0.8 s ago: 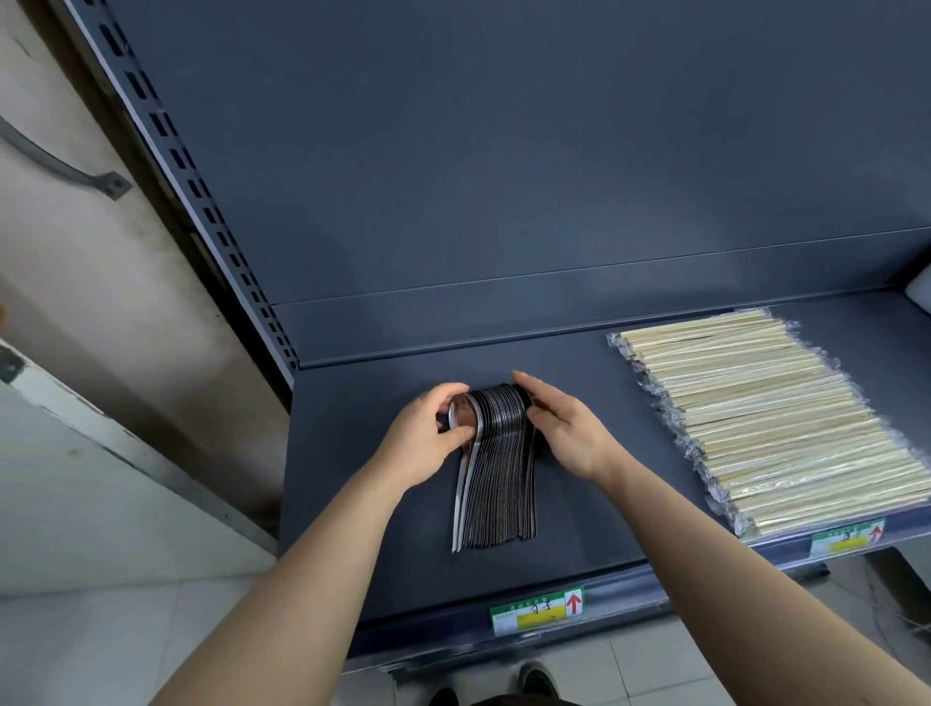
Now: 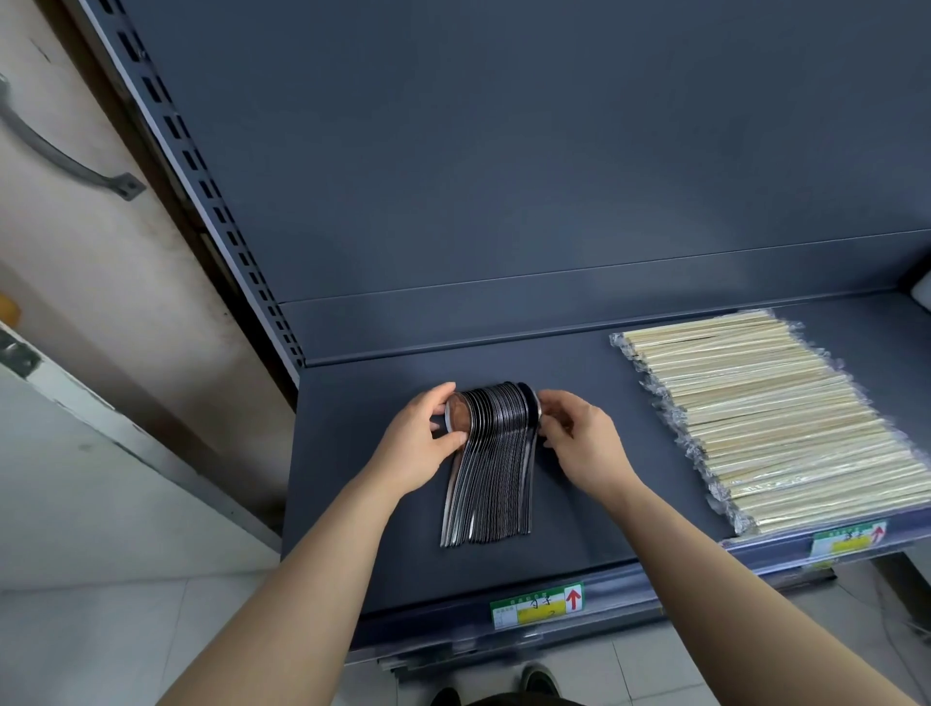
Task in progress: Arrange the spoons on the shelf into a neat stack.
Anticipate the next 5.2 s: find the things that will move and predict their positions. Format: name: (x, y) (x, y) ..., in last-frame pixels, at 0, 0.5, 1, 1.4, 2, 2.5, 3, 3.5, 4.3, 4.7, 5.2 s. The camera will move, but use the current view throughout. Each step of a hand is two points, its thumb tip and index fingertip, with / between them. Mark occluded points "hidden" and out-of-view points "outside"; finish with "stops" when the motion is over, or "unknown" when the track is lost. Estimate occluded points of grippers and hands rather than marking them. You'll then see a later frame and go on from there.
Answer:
stack of metal spoons: (492, 459) (483, 462) (517, 458) (504, 436) (497, 442) (520, 460) (527, 483) (524, 485) stops
left hand: (461, 434)/(450, 379) (467, 439)/(462, 388) (490, 436)/(476, 385) (484, 446)/(462, 399) (486, 453)/(447, 381) (507, 452)/(501, 376) (502, 451)/(499, 390) (494, 453)/(487, 395) (462, 449)/(448, 418) (467, 460)/(448, 416) (478, 456)/(460, 424)
right hand: (551, 420)/(528, 402) (514, 427)/(502, 395) (511, 428)/(493, 390) (514, 467)/(514, 404) (502, 485)/(520, 405) (509, 499)/(540, 442) (524, 523)/(541, 454) (509, 598)/(536, 442) (509, 551)/(546, 439) (556, 418)/(554, 381) (556, 418)/(534, 398)

